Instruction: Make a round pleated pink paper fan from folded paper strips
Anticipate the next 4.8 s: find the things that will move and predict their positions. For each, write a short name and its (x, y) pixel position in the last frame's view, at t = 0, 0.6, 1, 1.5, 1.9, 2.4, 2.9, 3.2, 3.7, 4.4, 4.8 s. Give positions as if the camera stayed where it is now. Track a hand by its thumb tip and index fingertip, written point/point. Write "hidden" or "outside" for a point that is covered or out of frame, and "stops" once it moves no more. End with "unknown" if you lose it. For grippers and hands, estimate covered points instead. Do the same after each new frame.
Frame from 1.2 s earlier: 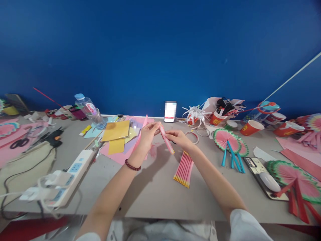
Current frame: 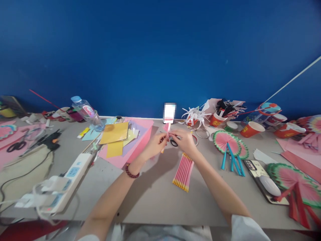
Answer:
left hand: (169, 137)/(170, 142) (165, 141)/(169, 143) (166, 140)/(170, 143) (166, 141)/(169, 145) (168, 141)/(172, 143) (170, 137)/(170, 142) (169, 138)/(171, 137) (170, 139)/(172, 138) (169, 137)/(170, 129) (166, 132)/(166, 129) (165, 131)/(165, 130)
right hand: (171, 135)/(167, 135) (172, 136)/(167, 139) (172, 137)/(167, 139) (173, 137)/(168, 139) (174, 137)/(170, 139) (194, 121)/(194, 122) (201, 115)/(199, 116) (201, 116)/(198, 116) (194, 115)/(190, 113) (174, 132)/(171, 130) (173, 134)/(171, 133)

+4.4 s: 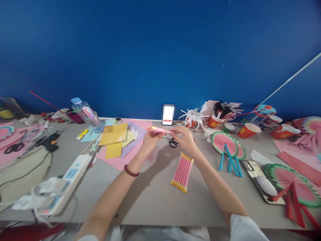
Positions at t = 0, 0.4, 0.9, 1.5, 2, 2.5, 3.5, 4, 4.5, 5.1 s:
left hand: (165, 133)/(164, 130) (163, 132)/(164, 131) (168, 135)/(168, 133) (170, 136)/(169, 136) stops
right hand: (172, 133)/(169, 131) (171, 135)/(169, 134) (171, 134)/(169, 136) (172, 135)/(171, 139) (171, 134)/(171, 140) stops

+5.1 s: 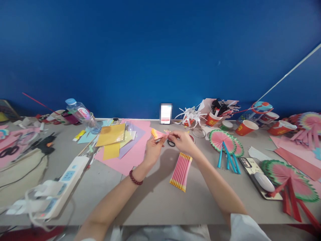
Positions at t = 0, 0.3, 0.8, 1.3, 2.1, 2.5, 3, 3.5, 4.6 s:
pleated pink paper strip with yellow ends: (162, 135) (162, 135) (162, 134) (162, 135) (162, 135) (163, 136) (163, 135) (157, 128) (160, 137)
left hand: (166, 137)/(166, 136) (167, 137)/(167, 136) (167, 136)/(167, 135) (167, 136)/(167, 136) (167, 135)/(166, 135) (167, 137)/(166, 136) (168, 136)/(169, 135) (158, 129)/(158, 130) (163, 135)/(156, 136)
right hand: (170, 136)/(169, 141) (171, 136)/(170, 142) (171, 135)/(169, 140) (171, 136)/(168, 141) (170, 138)/(167, 142) (171, 137)/(172, 143) (172, 138)/(171, 143) (176, 136)/(176, 140) (197, 115)/(197, 116)

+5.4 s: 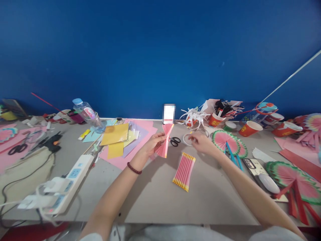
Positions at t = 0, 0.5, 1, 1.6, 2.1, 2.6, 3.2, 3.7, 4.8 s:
pleated pink paper strip with yellow ends: (165, 140) (168, 135) (171, 139) (162, 141) (169, 146) (169, 150) (170, 155) (171, 148) (148, 128)
pleated pink paper strip with yellow ends: (184, 171) (183, 172) (187, 168) (190, 158) (192, 129) (174, 138) (167, 140) (166, 139) (179, 124)
left hand: (169, 137)/(170, 135) (171, 139)/(172, 134) (166, 141)/(172, 139) (167, 142)/(167, 140) (173, 145)/(175, 140) unknown
right hand: (194, 141)/(189, 140) (183, 163)/(193, 172) (188, 165)/(188, 166) (188, 154)/(188, 156) (193, 131)/(191, 129) (179, 136)/(173, 138) (177, 137)/(174, 137) (181, 135)/(182, 136) (186, 130)/(187, 130)

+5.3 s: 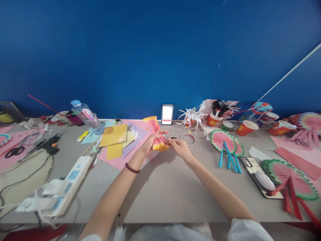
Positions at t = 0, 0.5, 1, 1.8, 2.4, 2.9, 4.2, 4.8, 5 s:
pleated pink paper strip with yellow ends: (155, 133) (161, 155) (161, 140) (156, 139) (156, 136) (157, 137) (156, 136) (155, 137) (157, 138)
pleated pink paper strip with yellow ends: (166, 139) (166, 143) (171, 143) (177, 141) (181, 140) (179, 140) (167, 132) (167, 135) (173, 134)
left hand: (162, 136)/(168, 132) (170, 151)/(176, 152) (167, 141)/(173, 146) (161, 141)/(155, 124) (161, 133)/(162, 134) (162, 133)/(162, 135) (161, 131)/(163, 133) (164, 134)/(161, 135) (163, 133)/(162, 136)
right hand: (169, 138)/(167, 143) (173, 143)/(163, 136) (179, 138)/(170, 137) (180, 138)/(176, 142) (179, 133)/(177, 133) (180, 138)/(179, 130) (173, 142)/(167, 143) (170, 142)/(169, 144) (173, 136)/(176, 129)

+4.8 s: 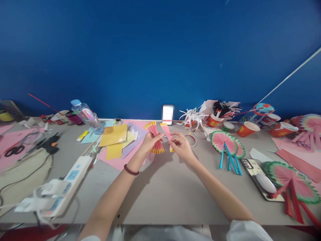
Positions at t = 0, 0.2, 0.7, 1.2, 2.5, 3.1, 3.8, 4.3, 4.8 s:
pleated pink paper strip with yellow ends: (155, 137) (158, 139) (158, 138) (156, 143) (160, 145) (161, 148) (161, 147) (167, 153) (168, 154)
pleated pink paper strip with yellow ends: (168, 136) (174, 135) (176, 136) (182, 138) (184, 147) (184, 148) (183, 149) (181, 148) (179, 149)
left hand: (165, 135)/(162, 135) (164, 133)/(162, 136) (163, 136)/(163, 136) (162, 131)/(162, 134) (168, 134)/(172, 140) (166, 133)/(167, 132) (165, 132)/(162, 136) (169, 137)/(165, 140) (170, 138)/(167, 141)
right hand: (171, 143)/(169, 145) (174, 137)/(177, 130) (176, 140)/(176, 137) (177, 133)/(177, 140) (177, 134)/(175, 136) (176, 135)/(178, 136) (176, 137)/(180, 136) (177, 137)/(180, 140) (175, 139)/(178, 141)

